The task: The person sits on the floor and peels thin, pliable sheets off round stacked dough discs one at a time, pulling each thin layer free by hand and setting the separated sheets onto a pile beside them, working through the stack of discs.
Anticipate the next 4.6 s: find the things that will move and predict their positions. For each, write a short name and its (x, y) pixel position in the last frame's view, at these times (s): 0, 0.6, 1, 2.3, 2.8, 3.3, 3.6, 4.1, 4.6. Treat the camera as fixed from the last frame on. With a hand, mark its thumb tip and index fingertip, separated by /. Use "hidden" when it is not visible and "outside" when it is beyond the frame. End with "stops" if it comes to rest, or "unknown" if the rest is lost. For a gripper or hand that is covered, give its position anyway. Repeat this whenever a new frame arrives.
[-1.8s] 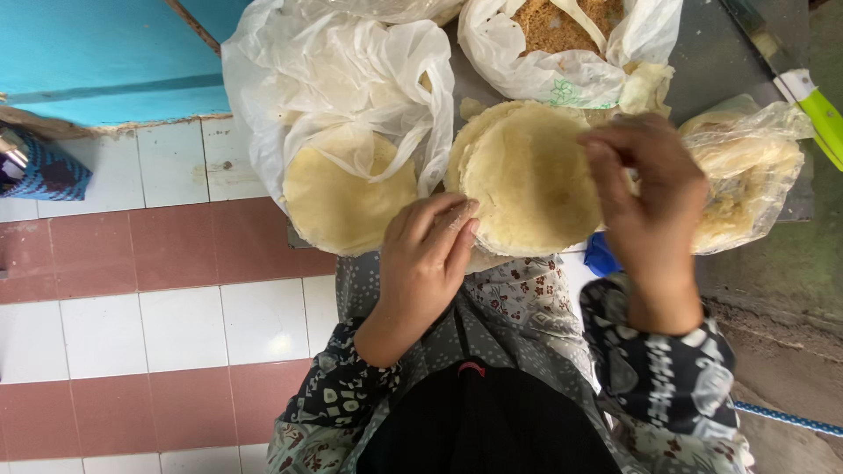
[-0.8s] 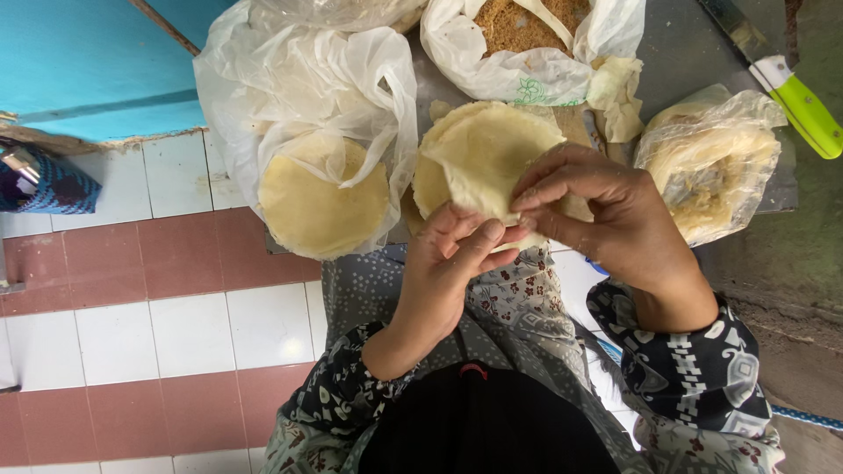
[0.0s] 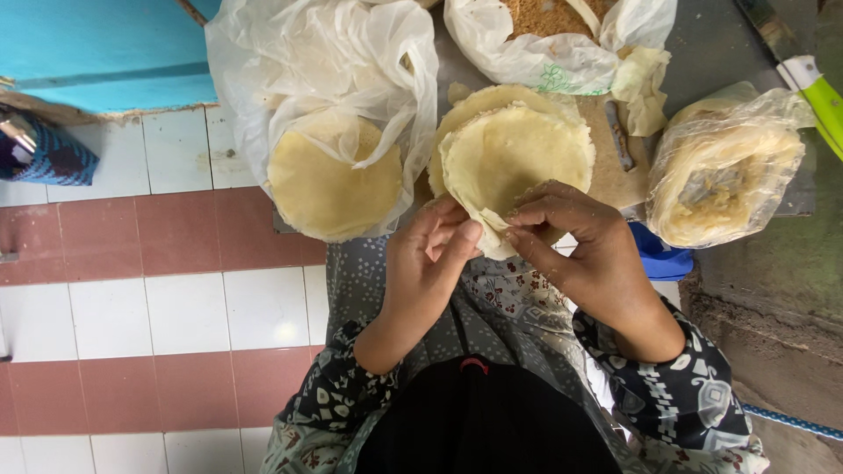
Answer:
thin round dough sheet: (514, 169) (516, 165) (518, 166) (519, 190) (479, 205) (467, 236) (442, 271) (429, 295) (451, 288)
thin round dough sheet: hidden hidden hidden hidden (547, 202) (538, 247) (647, 272) (540, 216) (540, 216)
left hand: (471, 230)/(472, 201) (465, 232)/(467, 219) (452, 227)/(459, 208) (464, 209)/(467, 208) (433, 204)/(449, 172) (438, 223)/(459, 213) (361, 249)/(387, 220) (386, 294)/(409, 269) (404, 311)/(410, 278)
right hand: (514, 237)/(509, 220) (503, 239)/(509, 228) (496, 246)/(499, 228) (521, 238)/(524, 229) (522, 242)/(531, 213) (553, 255)/(552, 228) (716, 271)/(718, 257) (529, 263)/(547, 232) (458, 318)/(451, 276)

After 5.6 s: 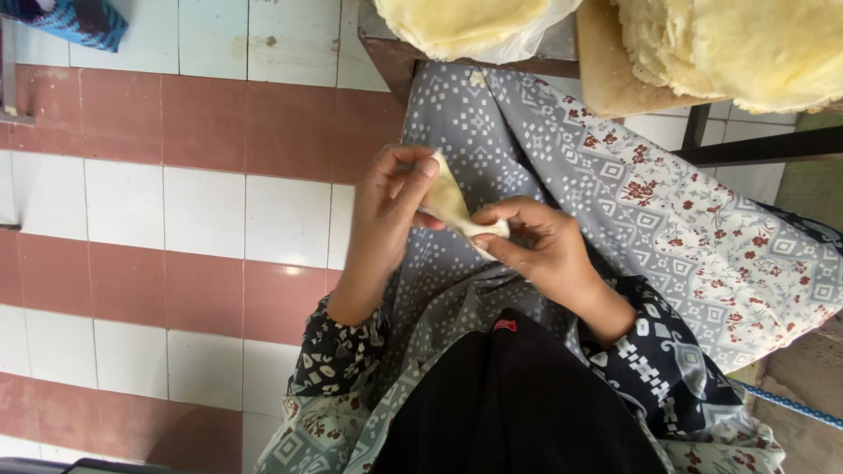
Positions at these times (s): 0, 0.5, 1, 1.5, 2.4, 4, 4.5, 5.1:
thin round dough sheet: (453, 205) (544, 203) (520, 230) (528, 232) (506, 217) (683, 45) (460, 163) (460, 93)
white plastic bag: (520, 37) (520, 37) (520, 37) (520, 37) (520, 37) (520, 37) outside outside
left hand: (429, 166)/(435, 160) (525, 230)/(541, 182) (497, 220)/(519, 186) (496, 237)/(517, 198) (485, 237)/(488, 216) outside (440, 181)/(453, 102) (415, 15)/(458, 3)
right hand: (487, 244)/(483, 217) (549, 242)/(534, 223) (552, 241)/(542, 233) (540, 217)/(543, 205) (507, 226)/(511, 187) outside (551, 5)/outside (543, 4)/outside

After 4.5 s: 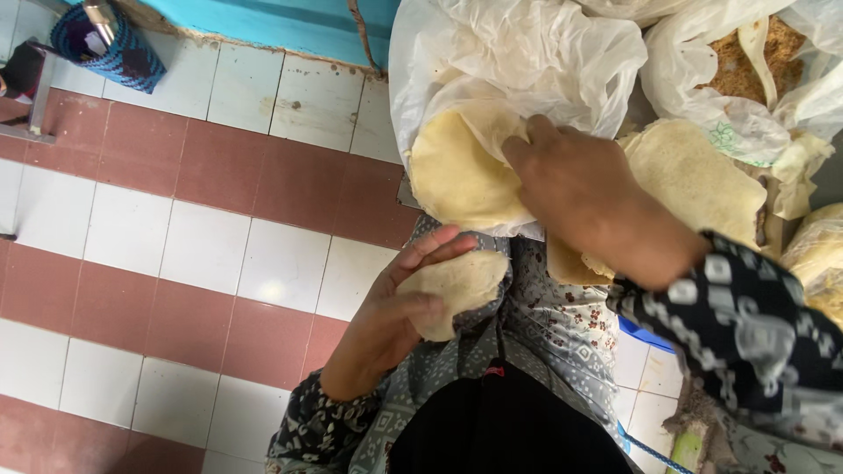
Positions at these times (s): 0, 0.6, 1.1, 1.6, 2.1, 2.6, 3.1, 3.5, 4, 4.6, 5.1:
thin round dough sheet: (454, 287) (460, 245) (487, 254) (478, 188) (480, 170) (484, 198) (485, 173) (460, 160) (475, 154) (484, 160) (484, 160)
white plastic bag: (514, 66) (517, 71) (517, 71) (517, 71) (517, 71) (517, 71) (517, 71) (517, 71) (478, 65) (512, 57) (512, 57)
left hand: (438, 302)/(453, 236) (434, 195)/(465, 175) (459, 274)/(470, 221) (457, 182)/(456, 148) (460, 122)/(446, 109) (446, 142)/(442, 143) (446, 102)/(431, 88) (479, 233)/(472, 186) (473, 247)/(468, 207) (519, 202)/(523, 178) (589, 238)/(590, 228)
right hand: (533, 177)/(521, 151) (525, 194)/(529, 177) (522, 212)/(511, 203) (508, 130)/(500, 136) (524, 121)/(519, 116) (515, 137)/(520, 149) (521, 117)/(532, 108) (479, 151)/(467, 151) (481, 73)/(469, 64) (674, 264)/(676, 247) (627, 242)/(628, 229)

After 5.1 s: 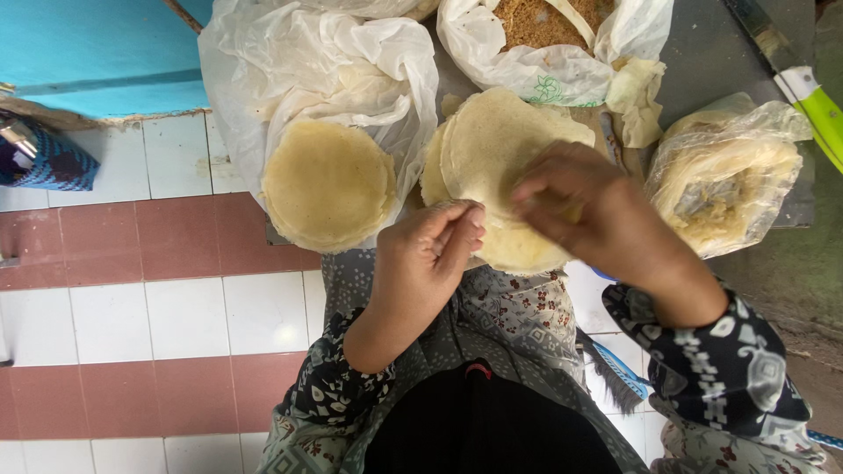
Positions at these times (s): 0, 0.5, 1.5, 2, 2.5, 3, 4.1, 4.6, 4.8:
thin round dough sheet: (511, 147) (511, 147) (542, 179) (541, 178) (544, 175) (521, 209) (544, 211) (672, 146) (590, 95)
thin round dough sheet: hidden hidden hidden hidden hidden (488, 229) (449, 206) (289, 203) (289, 209)
left hand: (476, 217)/(477, 207) (474, 219)/(473, 216) (495, 230)/(507, 189) (485, 227)/(495, 205) (474, 215)/(490, 210) (454, 196)/(483, 190) (384, 192)/(414, 173) (227, 187)/(261, 164) (287, 191)/(295, 162)
right hand: (514, 210)/(511, 197) (511, 219)/(517, 210) (505, 235)/(514, 212) (499, 234)/(511, 217) (508, 232)/(519, 223) (578, 211)/(583, 194) (603, 183)/(593, 181) (701, 152)/(699, 145) (580, 175)/(576, 171)

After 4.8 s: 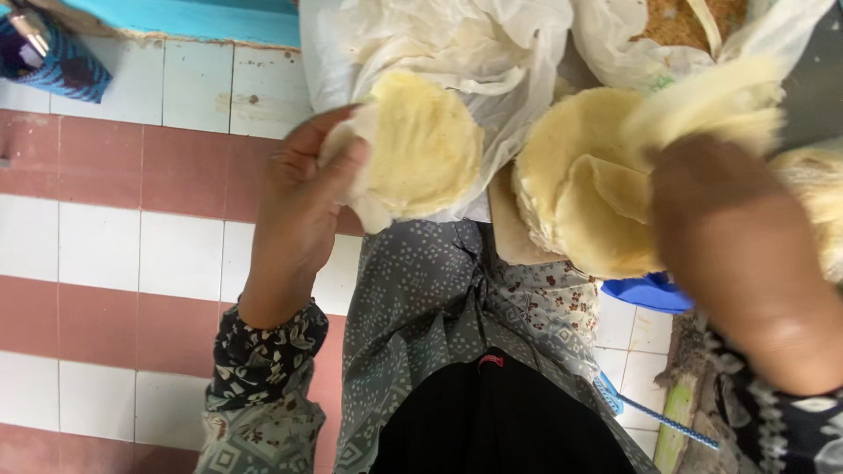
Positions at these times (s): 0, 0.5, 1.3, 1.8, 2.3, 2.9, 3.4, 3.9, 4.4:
thin round dough sheet: (705, 108) (646, 142) (646, 142) (632, 139) (646, 147) (640, 208) (457, 262) (438, 157) (437, 143)
thin round dough sheet: (356, 165) (426, 198) (414, 134) (406, 147) (406, 147) (406, 147) (406, 147) hidden hidden
left hand: (360, 145)/(368, 116) (448, 175)/(460, 148) (395, 203)/(407, 184) (431, 245)/(433, 221) (577, 206)/(584, 187) (574, 202)/(578, 116) (428, 241)/(433, 234) (408, 106)/(411, 100) (396, 83)/(391, 71)
right hand: (666, 190)/(663, 185) (482, 203)/(481, 157) (487, 186)/(472, 176) (610, 182)/(622, 169) (668, 180)/(668, 180) (749, 156)/(731, 160) (482, 226)/(464, 194) (461, 111)/(454, 96) (477, 94)/(465, 75)

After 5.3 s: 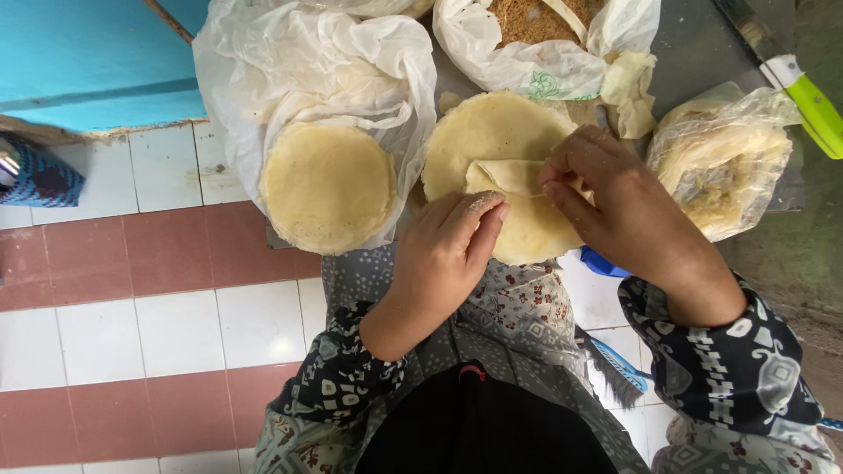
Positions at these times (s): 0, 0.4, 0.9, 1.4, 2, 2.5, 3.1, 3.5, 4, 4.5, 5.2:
thin round dough sheet: (527, 204) (523, 216) (505, 230) (518, 253) (515, 242) (599, 119) (543, 132) stops
thin round dough sheet: hidden hidden hidden hidden (463, 255) (228, 284) (349, 267) (302, 113) (347, 170) (346, 171) (338, 168)
left hand: (501, 211)/(497, 198) (497, 227)/(517, 213) (494, 257)/(495, 248) (447, 256)/(452, 256) (454, 258)/(467, 243) (192, 307)/(198, 270) (357, 247)/(341, 251) (268, 163)/(267, 151) (320, 235)/(324, 220) (292, 183)/(292, 163) (256, 161)/(259, 146)
right hand: (546, 190)/(549, 179) (544, 210)/(548, 201) (509, 283)/(519, 241) (584, 217)/(578, 221) (541, 240)/(549, 222) (658, 97)/(665, 81) (392, 236)/(396, 234) (374, 110)/(352, 103) (418, 202)/(393, 192) (390, 233)/(375, 222) (391, 233)/(374, 225)

